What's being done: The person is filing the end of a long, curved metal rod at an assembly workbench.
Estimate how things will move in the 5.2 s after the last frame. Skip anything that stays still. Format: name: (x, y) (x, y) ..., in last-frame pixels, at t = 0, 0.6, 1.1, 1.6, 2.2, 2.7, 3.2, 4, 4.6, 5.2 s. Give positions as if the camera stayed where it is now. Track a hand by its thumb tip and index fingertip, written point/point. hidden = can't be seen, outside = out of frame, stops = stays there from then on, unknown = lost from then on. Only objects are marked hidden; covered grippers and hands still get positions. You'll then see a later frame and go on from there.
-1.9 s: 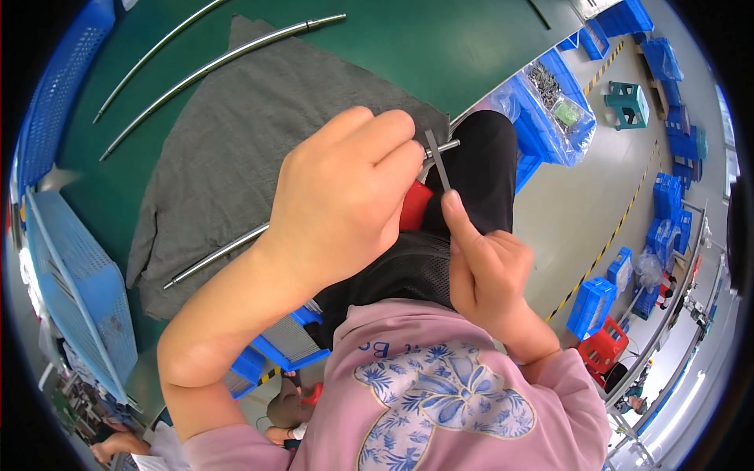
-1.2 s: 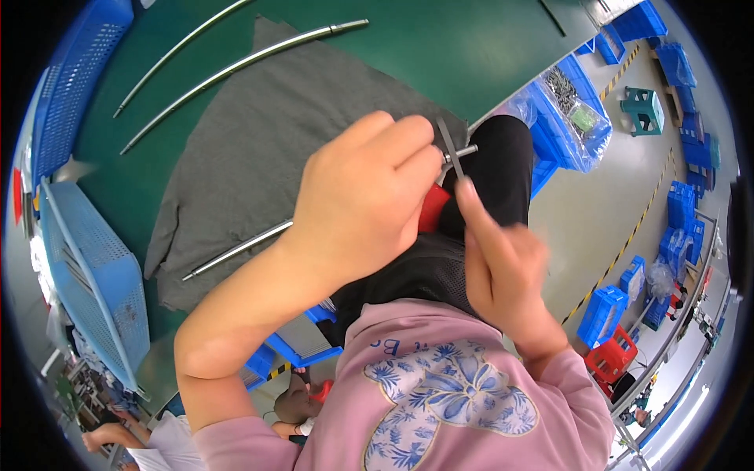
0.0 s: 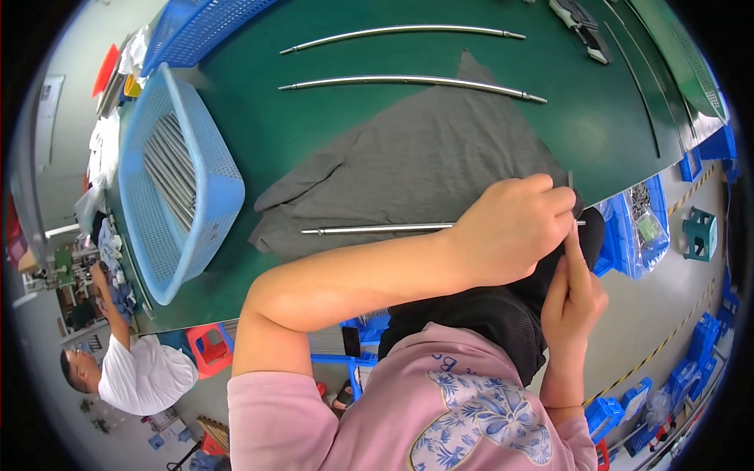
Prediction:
long curved metal rod: (434, 226) (417, 226) (403, 223) (402, 222) (402, 221) (397, 221) (397, 220) (400, 218) stops
flat metal hand file: (571, 200) (555, 226) (542, 220) (556, 213) (540, 219) (533, 200) (531, 195) (530, 202) (526, 232) (525, 226)
left hand: (537, 237)/(541, 234) (531, 230)/(536, 227) (522, 222)/(526, 220) (515, 216)/(527, 214) (513, 214)/(525, 212) (511, 220)/(526, 213) (509, 217)/(524, 210) (511, 219)/(524, 213) stops
right hand: (561, 266)/(567, 221) (545, 290)/(555, 246) (533, 286)/(542, 243) (546, 269)/(561, 228) (532, 291)/(542, 252) (518, 268)/(531, 226) (519, 257)/(532, 223) (526, 283)/(534, 236) (514, 281)/(524, 247) (516, 290)/(528, 249)

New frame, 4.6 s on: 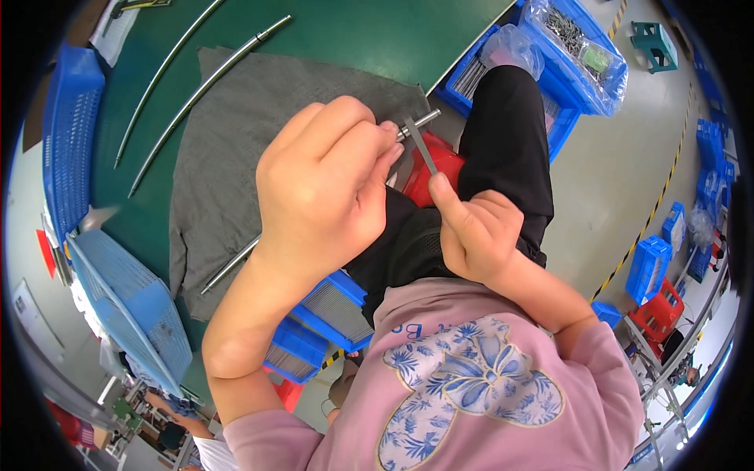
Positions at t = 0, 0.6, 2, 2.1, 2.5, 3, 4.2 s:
long curved metal rod: (251, 245) (250, 248) (247, 249) (247, 250) (244, 251) (259, 240) (346, 127)
flat metal hand file: (423, 148) (420, 141) (448, 197) (447, 195) (467, 171) (434, 152) (419, 32)
left hand: (382, 148)/(384, 141) (384, 152)/(387, 142) (380, 165)/(383, 158) (380, 166)/(383, 156) (372, 158)/(374, 149) (376, 140)/(372, 130) (239, 91)/(197, 58)
right hand: (448, 205)/(421, 171) (457, 212)/(431, 170) (475, 245)/(460, 214) (475, 244)/(459, 212) (476, 233)/(469, 196) (466, 220)/(450, 181) (454, 73)/(431, 45)

